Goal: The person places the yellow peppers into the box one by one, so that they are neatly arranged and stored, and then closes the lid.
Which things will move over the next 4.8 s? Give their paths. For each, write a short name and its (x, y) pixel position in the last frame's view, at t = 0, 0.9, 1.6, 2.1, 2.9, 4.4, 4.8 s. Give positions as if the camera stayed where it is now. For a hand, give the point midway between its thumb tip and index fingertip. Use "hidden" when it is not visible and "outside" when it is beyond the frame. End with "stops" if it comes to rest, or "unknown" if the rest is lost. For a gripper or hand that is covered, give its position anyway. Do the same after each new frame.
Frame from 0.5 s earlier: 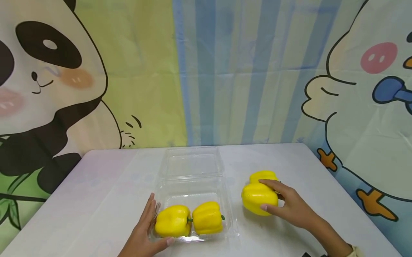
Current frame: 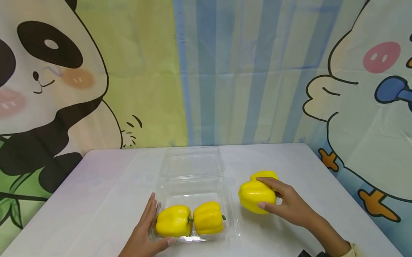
yellow bell pepper: (257, 197) (246, 188) (234, 186) (227, 182) (215, 187) (209, 190) (209, 193)
right hand: (256, 192) (246, 184) (234, 182) (226, 178) (212, 183) (208, 185) (208, 188)

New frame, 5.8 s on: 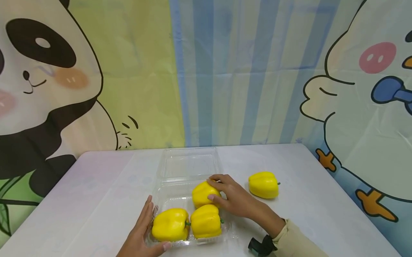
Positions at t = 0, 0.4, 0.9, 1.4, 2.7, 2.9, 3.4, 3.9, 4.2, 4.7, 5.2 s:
yellow bell pepper: (263, 185) (263, 185) (263, 185) (263, 185) (263, 185) (263, 185) (261, 184) (250, 178) (244, 176) (238, 176) (231, 172)
right hand: (206, 189) (207, 188) (215, 179) (239, 170) (260, 178) (260, 179) (259, 179) (248, 172) (242, 171) (235, 171) (230, 168)

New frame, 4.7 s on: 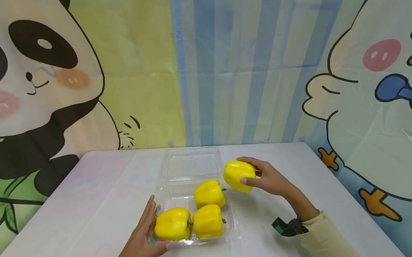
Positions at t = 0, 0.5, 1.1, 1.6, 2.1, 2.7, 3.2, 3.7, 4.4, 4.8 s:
yellow bell pepper: (239, 176) (233, 172) (218, 174) (205, 177) (191, 180) (178, 188) (178, 195) (178, 197) (177, 196) (174, 194)
right hand: (237, 170) (232, 168) (217, 171) (203, 174) (189, 177) (175, 184) (175, 191) (176, 194) stops

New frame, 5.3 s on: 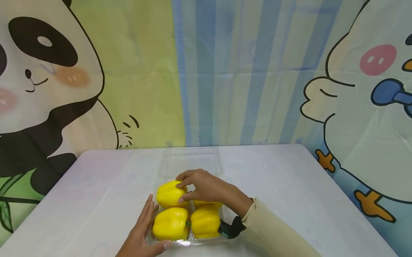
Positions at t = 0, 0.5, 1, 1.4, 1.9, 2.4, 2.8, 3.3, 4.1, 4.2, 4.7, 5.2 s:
right hand: (175, 194) (178, 195) (179, 196) (181, 195) (185, 179) (209, 159) (217, 154) (219, 155) (223, 142) (223, 141) (222, 136) (220, 132)

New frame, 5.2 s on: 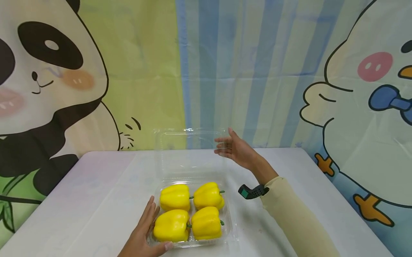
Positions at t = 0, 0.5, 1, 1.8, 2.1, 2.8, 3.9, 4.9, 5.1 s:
left hand: (162, 218) (162, 219) (162, 218) (161, 217) (160, 216) (158, 216) (146, 220) (148, 229) (148, 230)
right hand: (221, 135) (220, 140) (225, 149) (227, 171) (228, 178) (227, 197) (229, 204) stops

